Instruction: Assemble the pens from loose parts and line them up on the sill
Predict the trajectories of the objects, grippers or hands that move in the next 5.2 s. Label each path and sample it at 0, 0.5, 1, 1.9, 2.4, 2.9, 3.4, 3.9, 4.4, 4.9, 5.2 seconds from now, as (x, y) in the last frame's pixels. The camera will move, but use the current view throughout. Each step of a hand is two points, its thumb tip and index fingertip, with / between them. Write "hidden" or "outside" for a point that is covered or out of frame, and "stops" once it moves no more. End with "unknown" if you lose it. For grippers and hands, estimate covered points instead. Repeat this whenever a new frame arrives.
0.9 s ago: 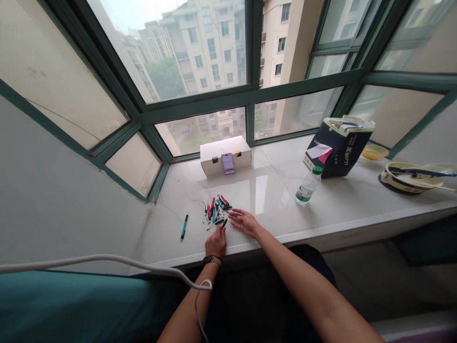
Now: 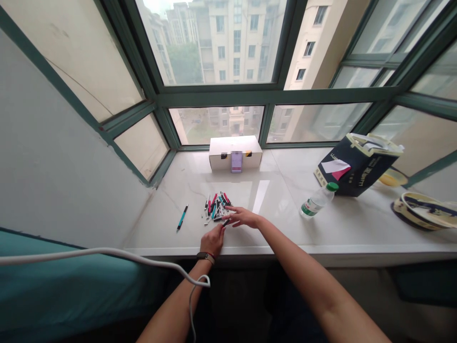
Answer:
right hand: (229, 215)/(224, 206) (227, 219)/(223, 207) (227, 222)/(221, 211) (235, 213)/(230, 210) (230, 220)/(227, 219) stops

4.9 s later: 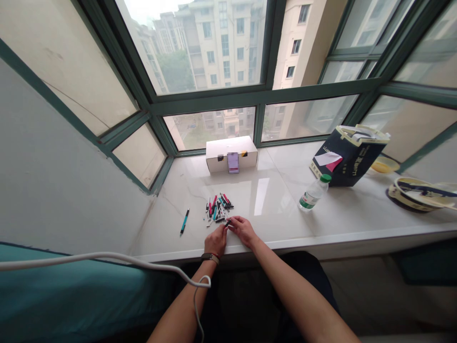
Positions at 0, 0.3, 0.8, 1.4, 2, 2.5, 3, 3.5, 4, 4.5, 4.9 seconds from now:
right hand: (233, 219)/(231, 220) (233, 219)/(230, 217) (232, 219)/(230, 219) (231, 220)/(230, 221) (231, 219)/(233, 222) (231, 219)/(231, 221) (231, 220)/(231, 220) (232, 219)/(233, 222) (231, 220)/(230, 220) (234, 214)/(229, 216) (226, 210)/(225, 211)

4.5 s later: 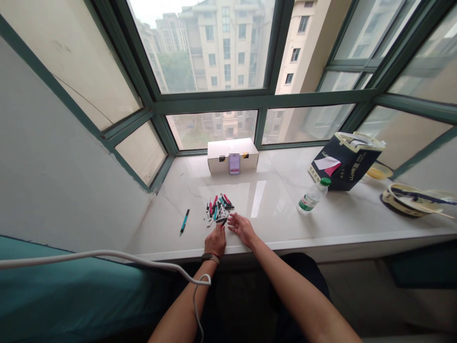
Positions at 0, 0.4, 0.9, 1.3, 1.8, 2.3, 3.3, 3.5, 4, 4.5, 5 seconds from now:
red pen with black grip: (222, 225) (221, 224) (221, 224) (221, 223) (222, 223) (223, 223) (210, 225) (213, 227) (216, 227) stops
small white pen clicker: hidden hidden hidden hidden hidden (232, 217) (238, 218) (235, 220) (233, 228) stops
left hand: (223, 229)/(224, 225) (221, 229)/(221, 224) (221, 229)/(221, 224) (221, 229)/(221, 224) (221, 229)/(221, 223) (222, 229)/(223, 223) (213, 224)/(211, 224) (216, 225)/(213, 225) (221, 225)/(218, 226) stops
right hand: (236, 214)/(231, 217) (227, 210)/(225, 211) (226, 209)/(224, 210) (228, 212)/(225, 211) (228, 212)/(226, 210) (233, 216)/(233, 217) (239, 215)/(238, 217) (237, 220)/(237, 220) (235, 230)/(234, 229) stops

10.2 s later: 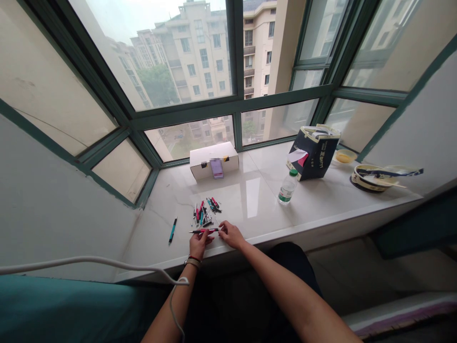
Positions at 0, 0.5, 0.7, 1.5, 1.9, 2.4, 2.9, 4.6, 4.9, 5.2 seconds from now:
red pen with black grip: (205, 231) (204, 231) (205, 231) (205, 230) (205, 231) (204, 231) (205, 231) (167, 231) stops
left hand: (209, 229)/(207, 230) (209, 229)/(207, 230) (209, 230)/(207, 230) (209, 229)/(207, 230) (209, 229)/(207, 230) (209, 230)/(206, 231) (209, 230)/(208, 231) (172, 232)/(167, 229) (171, 232)/(168, 230) (181, 224)/(180, 222)
right hand: (220, 232)/(219, 229) (220, 232)/(219, 231) (221, 230)/(219, 231) (220, 232)/(219, 232) (219, 231)/(218, 229) (220, 233)/(217, 229) (221, 226)/(221, 222) (236, 222)/(234, 215) stops

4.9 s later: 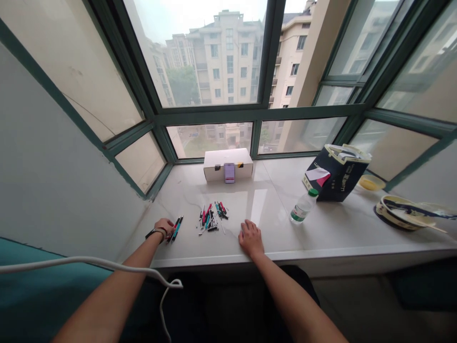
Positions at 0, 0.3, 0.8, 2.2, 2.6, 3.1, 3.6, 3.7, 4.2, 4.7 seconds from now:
teal pen barrel: (207, 221) (207, 221) (207, 221) (204, 219) (201, 230) (190, 236) (174, 241) (180, 237) (187, 243) (188, 244)
left hand: (176, 230)/(173, 228) (186, 225)/(186, 223) (198, 234)/(197, 232) (206, 225)/(203, 228) (203, 234)/(201, 236) (184, 229)/(186, 231) (177, 237)/(181, 235) (181, 237)/(184, 232) (188, 241)/(191, 246) (187, 240)/(191, 245)
right hand: (242, 233)/(241, 225) (242, 233)/(241, 225) (242, 233)/(240, 225) (243, 233)/(241, 225) (242, 233)/(240, 225) (242, 233)/(240, 225) (242, 233)/(240, 226) (238, 233)/(236, 228) (201, 231)/(199, 232) (194, 227)/(192, 225)

